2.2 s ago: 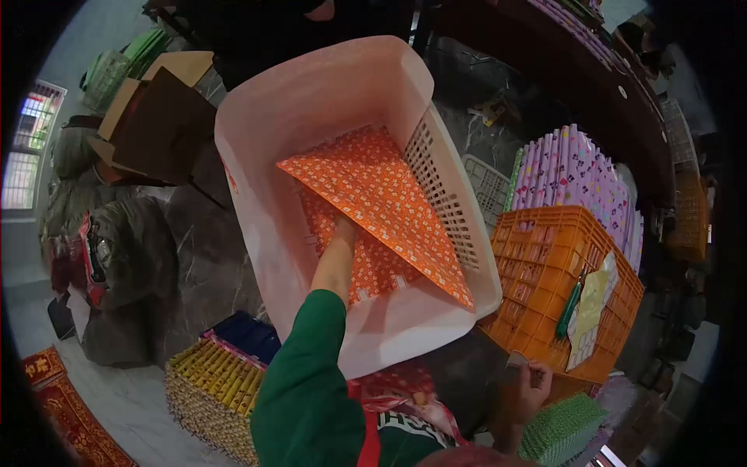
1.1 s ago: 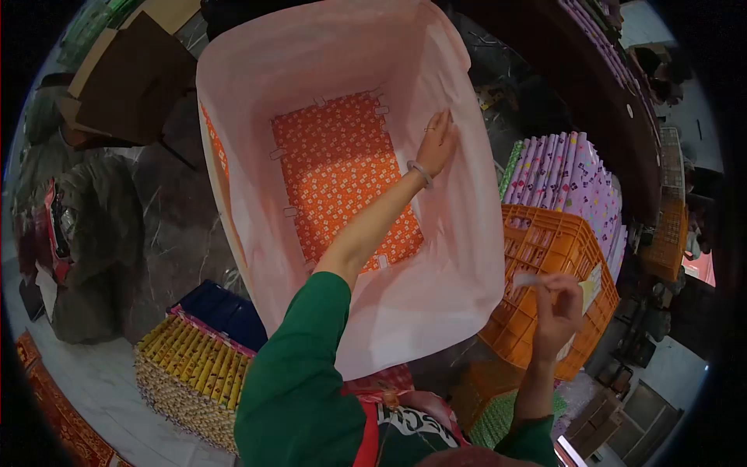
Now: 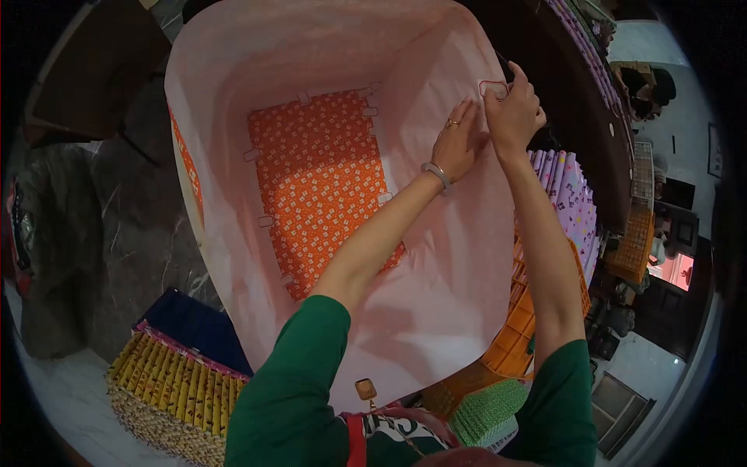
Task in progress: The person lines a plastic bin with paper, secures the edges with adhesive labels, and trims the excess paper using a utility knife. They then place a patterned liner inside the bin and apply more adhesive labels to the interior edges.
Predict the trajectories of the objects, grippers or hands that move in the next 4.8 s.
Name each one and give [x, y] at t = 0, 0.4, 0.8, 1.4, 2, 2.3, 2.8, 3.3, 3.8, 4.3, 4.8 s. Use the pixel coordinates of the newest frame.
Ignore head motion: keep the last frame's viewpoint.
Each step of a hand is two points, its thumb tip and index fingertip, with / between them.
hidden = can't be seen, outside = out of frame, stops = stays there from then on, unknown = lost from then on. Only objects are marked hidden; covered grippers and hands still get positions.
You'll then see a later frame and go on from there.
orange floral paper liner with pale pink inside: [335, 198] [334, 199] [337, 198] [337, 198] [339, 198] [344, 197] [338, 197] [346, 208] [432, 333] [442, 289] [411, 252]
left hand: [483, 138]/[474, 103] [483, 132]/[482, 96] [486, 134]/[485, 100] [487, 133]/[484, 100] [487, 132]/[475, 97] [487, 131]/[477, 96] [487, 133]/[477, 99] [483, 150]/[470, 117] [344, 270]/[334, 253] [230, 226]/[214, 188] [320, 275]/[309, 236]
right hand: [495, 90]/[513, 66] [494, 93]/[512, 71] [502, 106]/[514, 77] [506, 93]/[525, 82] [526, 105]/[525, 112] [504, 100]/[517, 92] [501, 94]/[505, 95] [534, 141]/[535, 129] [470, 320]/[473, 309] [474, 331]/[482, 312] [531, 371]/[538, 364]

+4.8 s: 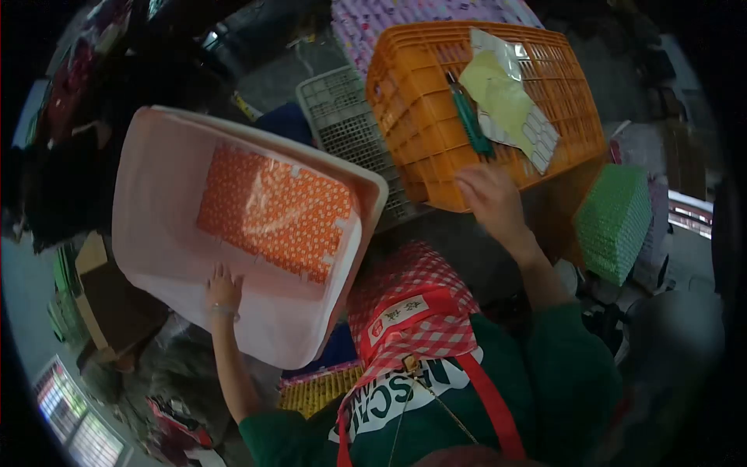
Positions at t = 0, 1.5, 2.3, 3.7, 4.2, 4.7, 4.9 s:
orange floral paper liner with pale pink inside: [251, 222] [256, 294] [256, 294] [266, 228] [286, 227] [299, 223] [302, 221]
red-bordered white adhesive label: hidden [504, 222] [506, 300] [368, 190] [309, 198] [347, 192] [349, 193]
yellow-backed label sheet: [508, 107] [439, 229] [492, 252] [448, 101] stops
left hand: [240, 277]/[223, 265] [388, 279]/[406, 251] [477, 272]/[470, 273] [331, 205]/[330, 201] [359, 201]/[361, 193] [351, 205]/[355, 201] [352, 204]/[351, 199]
right hand: [466, 186]/[464, 171] [498, 230]/[495, 213] [513, 297]/[515, 299] [373, 187]/[368, 179] [308, 193]/[311, 189] [349, 193]/[352, 187] [351, 194]/[354, 187]

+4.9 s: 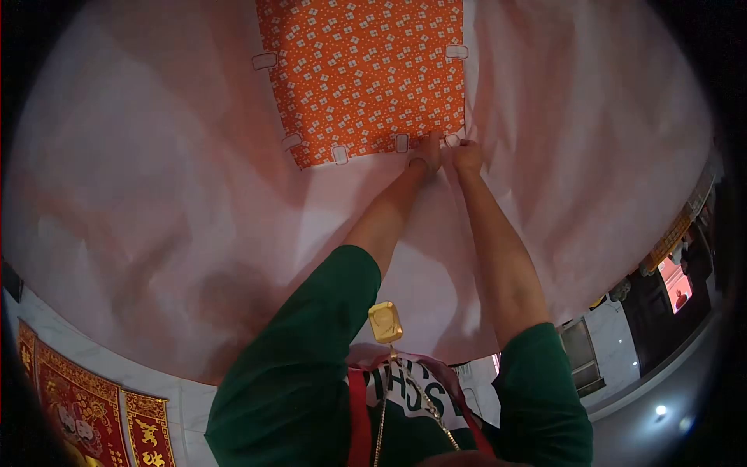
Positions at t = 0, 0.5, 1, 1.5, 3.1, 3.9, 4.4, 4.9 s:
orange floral paper liner with pale pink inside: [365, 79] [365, 79] [365, 79] [365, 79] [371, 39] [424, 43] [428, 46] [361, 33]
left hand: [438, 147]/[438, 137] [434, 141]/[437, 128] [453, 152]/[454, 143] [448, 155]/[445, 144] [430, 129]/[438, 115] [463, 78]/[457, 64] [480, 73]/[482, 68] [472, 108]/[470, 96]
right hand: [456, 146]/[461, 143] [460, 143]/[463, 141] [453, 139]/[457, 141] [444, 138]/[451, 137] [457, 183]/[456, 167] [576, 297]/[619, 280] [572, 297]/[603, 264] [575, 389]/[600, 383]

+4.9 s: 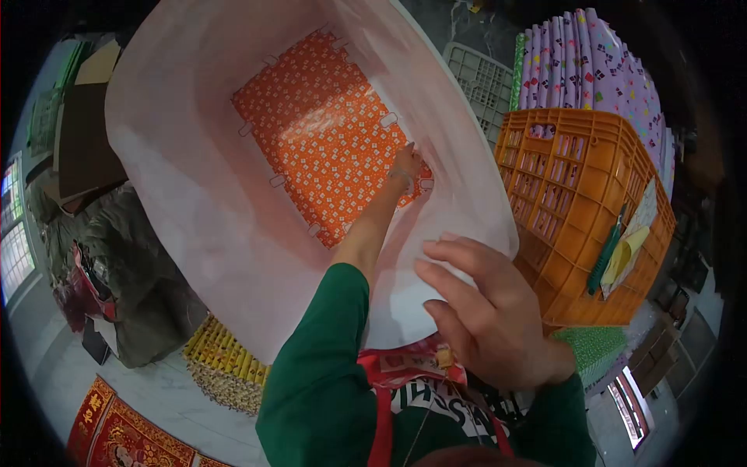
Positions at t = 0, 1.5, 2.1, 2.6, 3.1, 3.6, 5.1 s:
orange floral paper liner with pale pink inside: [321, 142] [337, 198] [337, 198] [337, 198] [337, 198] [337, 198] [274, 229]
red-bordered white adhesive label: hidden hidden [617, 374] [587, 395] [561, 417] [571, 421] [474, 339]
yellow-backed label sheet: [624, 257] [643, 273] [653, 350] [626, 385] [608, 414] [614, 411] [591, 368]
left hand: [415, 153]/[414, 145] [575, 399]/[586, 381] [620, 372]/[626, 351] [586, 388]/[588, 364] [579, 399]/[582, 368] [589, 387]/[603, 356] [427, 291]/[423, 253]
right hand: [445, 304]/[435, 270] [637, 276]/[650, 267] [610, 395]/[634, 386] [606, 390]/[623, 391] [577, 414]/[586, 417] [577, 416]/[583, 422] [509, 360]/[508, 352]

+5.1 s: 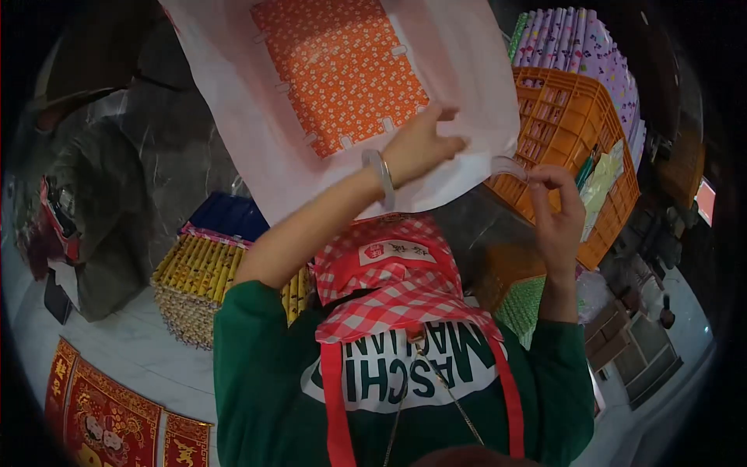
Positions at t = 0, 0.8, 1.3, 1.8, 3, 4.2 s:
orange floral paper liner with pale pink inside: [341, 70] [330, 56] stops
red-bordered white adhesive label: [510, 168] [415, 87] [426, 95] hidden [430, 91] hidden
left hand: [464, 140]/[455, 119] [398, 116]/[400, 101] [386, 119]/[400, 99] [412, 103]/[418, 89] [413, 103]/[413, 100] [394, 104]/[399, 89]
right hand: [539, 184]/[537, 178] [413, 83]/[413, 84] [421, 102]/[422, 93] [418, 97]/[423, 89] [411, 94]/[419, 90] [395, 73]/[390, 52]

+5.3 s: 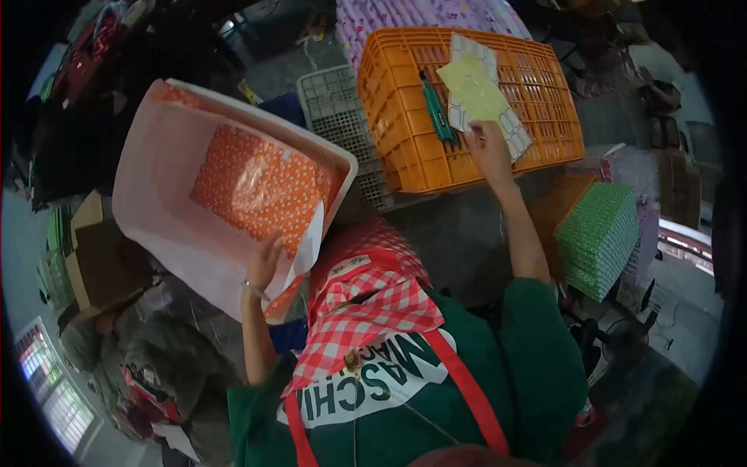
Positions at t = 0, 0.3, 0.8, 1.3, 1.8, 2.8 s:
orange floral paper liner with pale pink inside: [233, 193] [234, 193] [242, 203] [247, 206] stops
green utility knife: [437, 111] [432, 107] [403, 161] [327, 192] [327, 185] [335, 175]
left hand: [280, 240]/[277, 230] [308, 189]/[304, 181] [324, 185]/[323, 178] [339, 198]/[335, 198] [334, 191]/[332, 190] [339, 191]/[336, 189]
right hand: [460, 133]/[467, 125] [434, 127]/[446, 102] [433, 159]/[415, 155] [364, 187]/[351, 166] [367, 180]/[348, 166] [368, 170]/[349, 160]

